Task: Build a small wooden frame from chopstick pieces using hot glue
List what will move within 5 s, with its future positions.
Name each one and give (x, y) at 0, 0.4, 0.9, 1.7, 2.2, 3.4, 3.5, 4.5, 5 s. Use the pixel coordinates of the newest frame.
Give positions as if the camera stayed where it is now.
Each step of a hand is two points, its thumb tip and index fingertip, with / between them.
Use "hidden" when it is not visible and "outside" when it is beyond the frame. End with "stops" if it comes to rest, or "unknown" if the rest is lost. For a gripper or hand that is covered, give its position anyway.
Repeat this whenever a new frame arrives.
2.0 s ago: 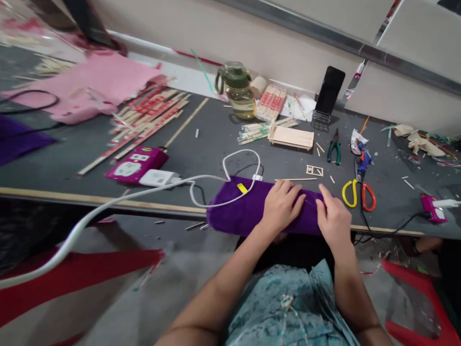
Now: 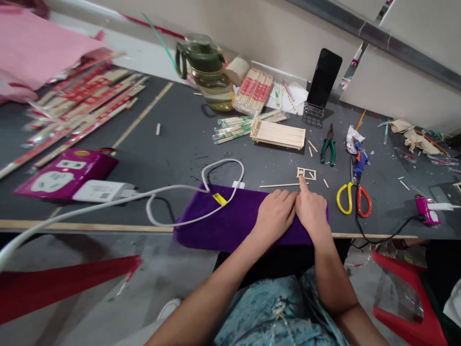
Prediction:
bare wooden chopstick: (279, 185) (279, 185) (279, 185) (279, 185) (279, 185) (291, 185) (292, 186) (303, 185) (265, 157)
left hand: (295, 202)/(296, 200) (295, 202)/(296, 200) (295, 203)/(296, 199) (295, 202)/(296, 198) (297, 209)/(288, 221) (287, 188)/(286, 186) (288, 187)/(286, 187) (290, 184)/(296, 188) (265, 163)/(268, 164)
right hand: (301, 195)/(305, 173) (302, 195)/(306, 173) (302, 195)/(306, 172) (302, 195)/(305, 174) (335, 213)/(331, 214) (337, 187)/(333, 188) (331, 180)/(328, 175) (333, 181)/(326, 182) (331, 183)/(329, 185)

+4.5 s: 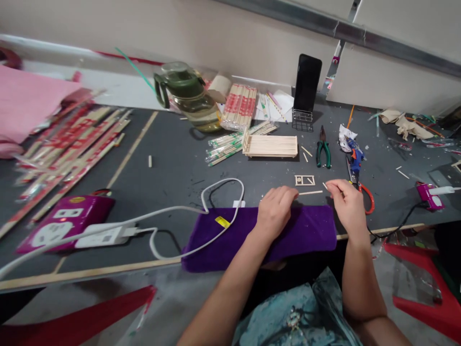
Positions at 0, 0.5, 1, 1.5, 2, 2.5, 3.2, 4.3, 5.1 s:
bare wooden chopstick: (303, 193) (260, 172) (273, 174) (272, 175) (275, 177) (273, 177) (267, 182) stops
short chopstick piece: (325, 185) (325, 185) (325, 185) (325, 185) (324, 185) (331, 180) (271, 184) (280, 185) (280, 182)
short chopstick piece: (305, 157) (305, 157) (305, 157) (305, 157) (305, 157) (305, 157) (305, 157) (304, 158) (325, 182)
left hand: (290, 193)/(297, 195) (261, 178)/(265, 177) (274, 181)/(272, 180) (271, 181)/(273, 175) (274, 182)/(276, 177) (268, 186)/(276, 173) (274, 187)/(275, 175) (277, 187)/(282, 185) (277, 186)/(281, 184)
right hand: (331, 183)/(325, 185) (330, 184)/(330, 186) (314, 176)/(314, 179) (336, 169)/(334, 171) (328, 185)/(328, 188) (328, 181)/(325, 179) (277, 181)/(276, 181) (308, 156)/(306, 158) (329, 187)/(326, 189)

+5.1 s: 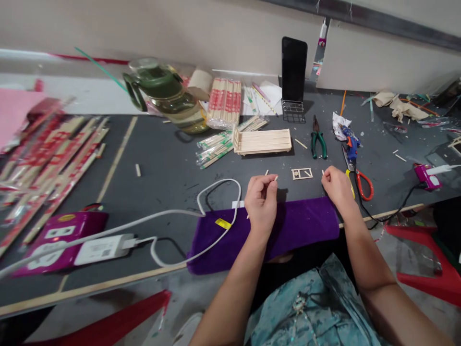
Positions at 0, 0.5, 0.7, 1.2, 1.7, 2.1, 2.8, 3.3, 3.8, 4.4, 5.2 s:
bare wooden chopstick: (264, 179) (260, 190) (260, 191) (263, 182) (265, 175) (256, 190) (252, 192) stops
short chopstick piece: (276, 178) (279, 176) (289, 178) (300, 169) (280, 179) (267, 186) stops
green-printed clear chopstick wrapper: hidden hidden hidden hidden hidden hidden hidden hidden hidden (257, 116) (249, 163)
left hand: (274, 182)/(277, 179) (279, 180)/(281, 180) (288, 180)/(287, 180) (304, 169)/(301, 171) (270, 180)/(270, 183) (258, 174)/(260, 175) (272, 159)/(268, 144) (274, 165)/(269, 148) (275, 169)/(274, 154) (274, 167)/(276, 154) (246, 143)/(281, 152)
right hand: (327, 177)/(324, 180) (343, 183)/(338, 183) (347, 172)/(344, 175) (348, 180)/(349, 179) (357, 182)/(353, 182) (337, 169)/(334, 171) (263, 110)/(263, 112) (254, 99)/(252, 100) unknown

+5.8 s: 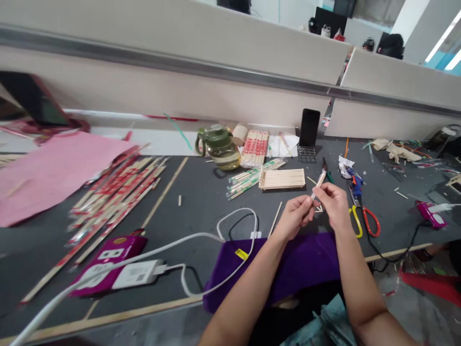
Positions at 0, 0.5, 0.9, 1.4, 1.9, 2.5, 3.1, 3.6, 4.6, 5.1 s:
green-printed clear chopstick wrapper: (317, 189) (314, 188) (312, 189) (315, 193) (334, 215) (334, 249) (345, 267) (384, 278) (360, 277) hidden
wooden chopstick: (318, 185) (315, 186) (313, 187) (316, 191) (337, 211) (335, 246) (351, 259) (412, 262) (380, 268) (378, 260)
wooden chopstick: hidden hidden hidden hidden hidden hidden (362, 287) (422, 279) hidden hidden
left hand: (313, 198)/(317, 207) (313, 197)/(312, 202) (313, 196)/(311, 195) (314, 197)/(309, 208) (337, 220)/(331, 224) (336, 253)/(329, 264) (347, 265)/(340, 277) (351, 280)/(353, 280) (343, 273)/(348, 270) (283, 225)/(282, 223)
right hand: (312, 189)/(315, 196) (314, 188)/(315, 194) (316, 186)/(314, 192) (315, 191)/(318, 195) (333, 214)/(337, 219) (336, 238)/(338, 243) (352, 267)/(350, 262) (422, 246)/(422, 254) (374, 275)/(374, 280) (363, 264)/(362, 271)

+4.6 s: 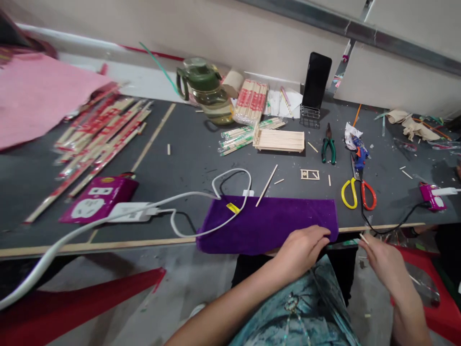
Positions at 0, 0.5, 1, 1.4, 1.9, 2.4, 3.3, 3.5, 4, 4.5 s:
short chopstick piece: (329, 180) (329, 180) (329, 180) (322, 178) (282, 184) (282, 184) (282, 184) (282, 184) (282, 184) hidden
wooden chopstick: (365, 239) (365, 232) (334, 175) (328, 174) (302, 185) (278, 167) (268, 164) (269, 154) (267, 178) (288, 196)
wooden chopstick: hidden hidden hidden hidden (302, 190) (279, 162) (277, 171) stops
left hand: (329, 239)/(335, 237) (275, 187)/(274, 186) (279, 182)/(278, 185) (280, 179)/(279, 183) (270, 177)/(270, 181) (267, 179)/(268, 180) (262, 169)/(263, 171) (262, 166)/(263, 170) (261, 180)/(262, 186) (296, 185)/(294, 173)
right hand: (359, 244)/(357, 248) (349, 233)/(348, 240) (330, 181)/(329, 184) (321, 183)/(319, 179) (287, 156)/(285, 160) (271, 161)/(278, 158) (279, 209)/(267, 208) (286, 211)/(273, 211) (320, 203)/(311, 199) (357, 195)/(362, 191)

